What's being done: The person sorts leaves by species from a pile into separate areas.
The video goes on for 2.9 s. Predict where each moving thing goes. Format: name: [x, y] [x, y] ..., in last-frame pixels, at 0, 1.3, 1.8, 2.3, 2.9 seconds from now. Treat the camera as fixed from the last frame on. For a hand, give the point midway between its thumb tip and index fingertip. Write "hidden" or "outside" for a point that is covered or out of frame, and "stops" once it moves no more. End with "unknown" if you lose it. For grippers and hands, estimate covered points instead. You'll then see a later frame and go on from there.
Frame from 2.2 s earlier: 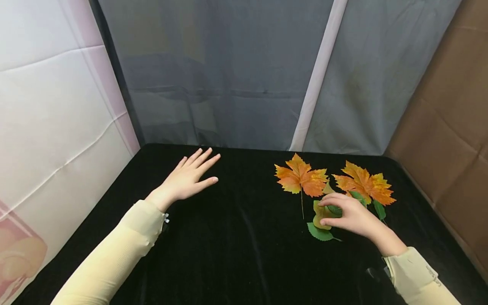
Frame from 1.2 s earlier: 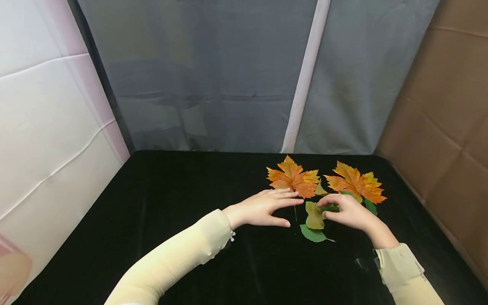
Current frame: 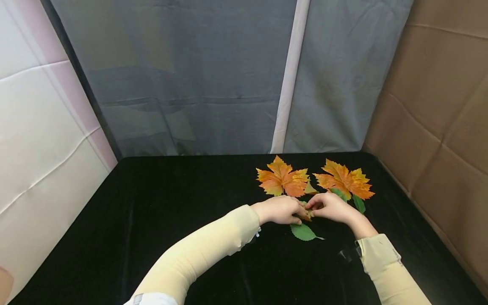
small orange leaf: [304, 214] [279, 198] [270, 193] [237, 179] [180, 170]
small orange leaf: [307, 208] [297, 201] [296, 208] stops
left hand: [293, 220] [267, 200] [258, 193] [229, 175] [172, 166]
right hand: [297, 210] [289, 201] [285, 201] [285, 206] [286, 208]

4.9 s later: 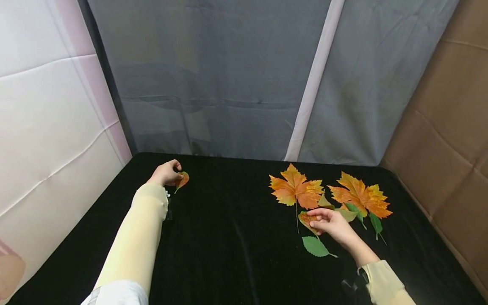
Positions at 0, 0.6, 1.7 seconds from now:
small orange leaf: [309, 222] [308, 221] [248, 185]
right hand: [298, 217] [297, 218] [237, 180]

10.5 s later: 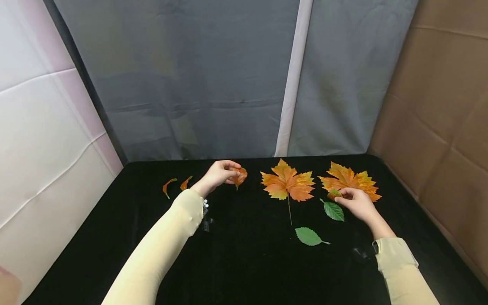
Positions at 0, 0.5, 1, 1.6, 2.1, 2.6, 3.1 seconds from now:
small orange leaf: [239, 176] [206, 175] [206, 181] stops
small orange leaf: [335, 194] [334, 194] [334, 194] [334, 194] [333, 194] [333, 191] [310, 173]
left hand: [230, 171] [197, 170] [197, 174] [196, 180] [196, 188] stops
right hand: [324, 197] [325, 196] [325, 196] [326, 196] [326, 195] [324, 193] [301, 173]

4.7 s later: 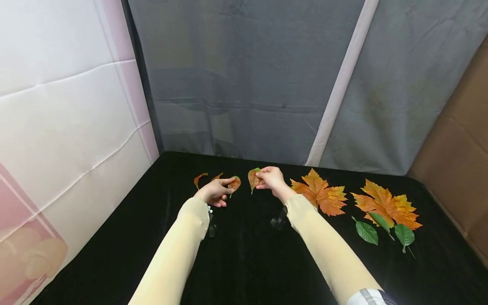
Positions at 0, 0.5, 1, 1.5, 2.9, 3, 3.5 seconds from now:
small orange leaf: [254, 178] [251, 183] stops
right hand: [246, 174] [243, 178] [242, 179] [239, 182] [238, 182] [238, 183] [238, 177]

